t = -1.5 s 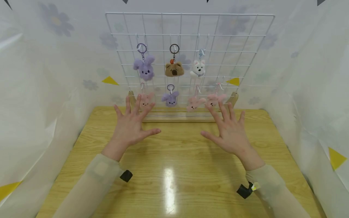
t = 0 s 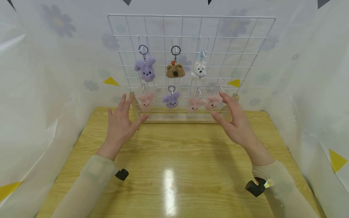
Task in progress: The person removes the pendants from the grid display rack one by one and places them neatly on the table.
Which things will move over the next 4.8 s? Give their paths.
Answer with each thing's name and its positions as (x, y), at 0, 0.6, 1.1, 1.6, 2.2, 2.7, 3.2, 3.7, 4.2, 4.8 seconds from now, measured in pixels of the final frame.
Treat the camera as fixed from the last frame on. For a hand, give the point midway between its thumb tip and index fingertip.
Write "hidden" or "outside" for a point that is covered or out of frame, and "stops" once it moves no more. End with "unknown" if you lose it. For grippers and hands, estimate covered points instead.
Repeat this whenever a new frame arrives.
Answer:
left hand: (142, 104) (135, 102) (134, 102) (135, 99) (135, 97) (134, 97) (135, 97) (136, 99) stops
right hand: (218, 103) (217, 100) (216, 95) (214, 88) (212, 76) (209, 66) (207, 62) (205, 61) (202, 60) (200, 60)

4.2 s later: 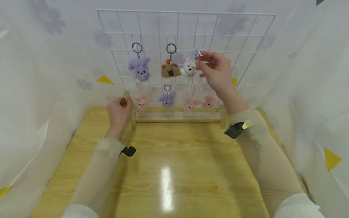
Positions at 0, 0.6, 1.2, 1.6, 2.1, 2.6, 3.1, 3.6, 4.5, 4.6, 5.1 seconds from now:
white plush dog keychain: (190, 67) (189, 68) (191, 68) (194, 68) (195, 70) (195, 72) (196, 74) (195, 76) (201, 101) (202, 106) (211, 130)
right hand: (199, 58) (196, 58) (198, 57) (200, 56) (201, 58) (201, 60) (202, 61) (203, 64) (211, 91) (212, 98) (220, 124)

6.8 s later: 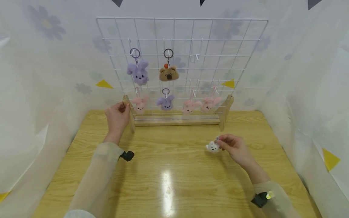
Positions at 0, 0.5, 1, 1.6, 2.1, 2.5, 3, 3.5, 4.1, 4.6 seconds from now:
white plush dog keychain: (213, 147) (210, 146) (207, 145) (204, 142) (202, 140) (201, 139) stops
right hand: (219, 142) (215, 141) (213, 140) (209, 134) (205, 130) (205, 129) (203, 127) (203, 128) (202, 125) (200, 120)

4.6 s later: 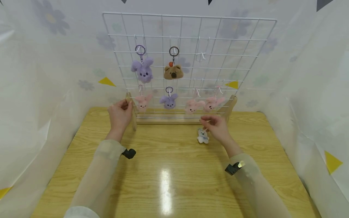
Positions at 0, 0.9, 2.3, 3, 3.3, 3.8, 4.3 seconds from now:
right hand: (203, 120) (194, 112) (184, 83) (180, 70) (177, 65) (174, 62) (171, 59)

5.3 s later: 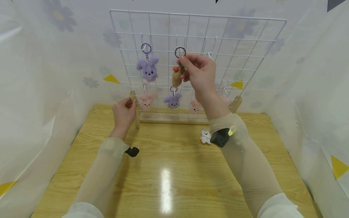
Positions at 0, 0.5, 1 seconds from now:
brown plush capybara keychain: (177, 78) (177, 83) (183, 92)
right hand: (182, 58) (182, 64) (188, 74)

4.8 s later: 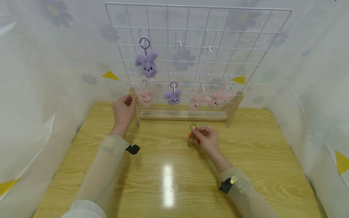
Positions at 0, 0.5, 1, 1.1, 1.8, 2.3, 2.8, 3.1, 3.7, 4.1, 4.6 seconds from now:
brown plush capybara keychain: (191, 140) (189, 137) (188, 135) stops
right hand: (195, 131) (194, 128) (192, 125) (192, 124) (190, 126) (190, 126) (191, 124) (192, 122) (191, 118) (189, 114) (183, 107)

